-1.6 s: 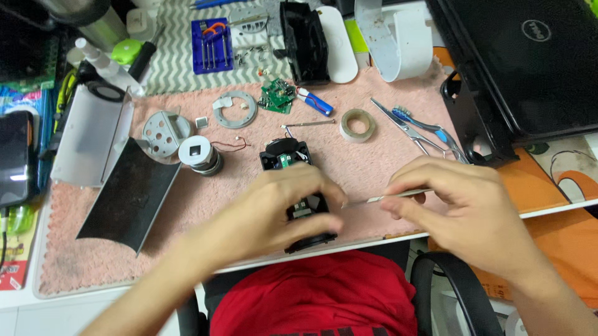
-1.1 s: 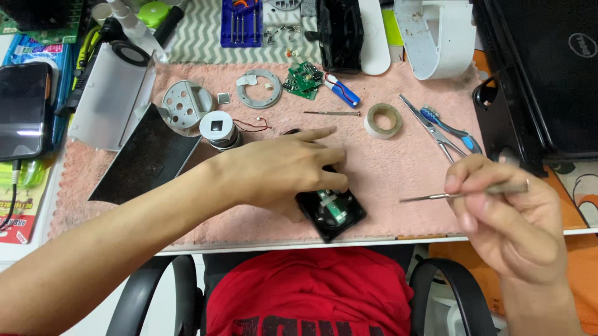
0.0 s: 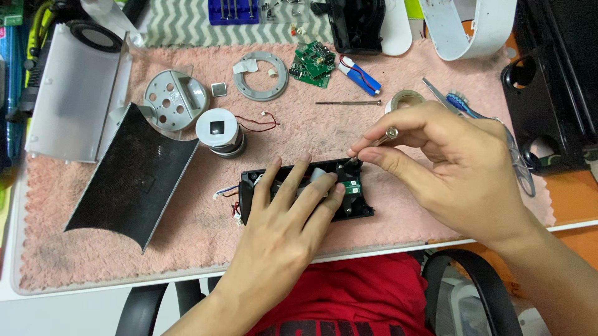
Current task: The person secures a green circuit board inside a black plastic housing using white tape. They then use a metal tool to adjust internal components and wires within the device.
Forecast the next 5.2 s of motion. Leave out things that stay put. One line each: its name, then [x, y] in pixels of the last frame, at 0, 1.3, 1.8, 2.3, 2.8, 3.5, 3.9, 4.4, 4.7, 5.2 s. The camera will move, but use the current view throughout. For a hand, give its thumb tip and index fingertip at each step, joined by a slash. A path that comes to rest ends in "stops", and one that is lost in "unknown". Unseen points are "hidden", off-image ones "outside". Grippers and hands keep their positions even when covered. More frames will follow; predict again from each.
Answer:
small metal screwdriver: [376, 144] [361, 149] hidden hidden hidden hidden hidden hidden hidden hidden
left hand: [321, 217]/[340, 190] [323, 218]/[341, 194] [326, 216]/[343, 194] [327, 216]/[344, 194] [326, 216]/[343, 192] [326, 216]/[343, 192] [325, 216]/[344, 191] [321, 216]/[341, 191] [324, 218]/[340, 194] [346, 227]/[338, 199]
right hand: [363, 155]/[370, 137] [351, 176]/[379, 140] [359, 155]/[395, 154] [344, 167]/[387, 153] [342, 165]/[391, 154] [354, 157]/[389, 158] [345, 154]/[390, 161] [348, 158]/[381, 156] [351, 155]/[376, 163] [369, 214]/[388, 203]

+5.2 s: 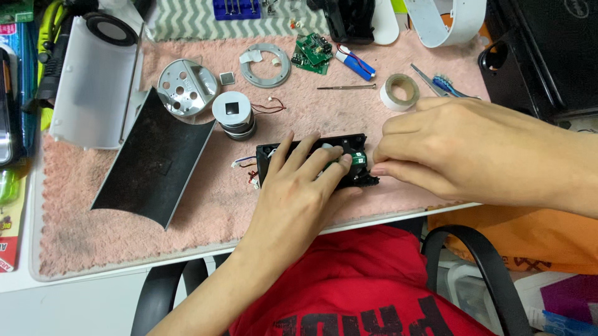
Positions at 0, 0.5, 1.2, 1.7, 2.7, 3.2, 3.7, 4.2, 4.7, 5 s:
left hand: [357, 188]/[347, 164] [358, 188]/[347, 163] [360, 188]/[347, 162] [361, 189]/[348, 159] [361, 189]/[350, 160] [363, 187]/[350, 159] [362, 185]/[349, 158] [338, 183]/[346, 163] [354, 188]/[345, 162] [335, 185]/[347, 161]
right hand: [378, 172]/[393, 162] [374, 173]/[396, 159] [352, 177]/[408, 157] [383, 157]/[405, 164] [388, 153]/[407, 165] [362, 173]/[413, 157] [385, 169]/[400, 166] [374, 170]/[390, 171] [370, 170]/[405, 185] [383, 171]/[399, 175]

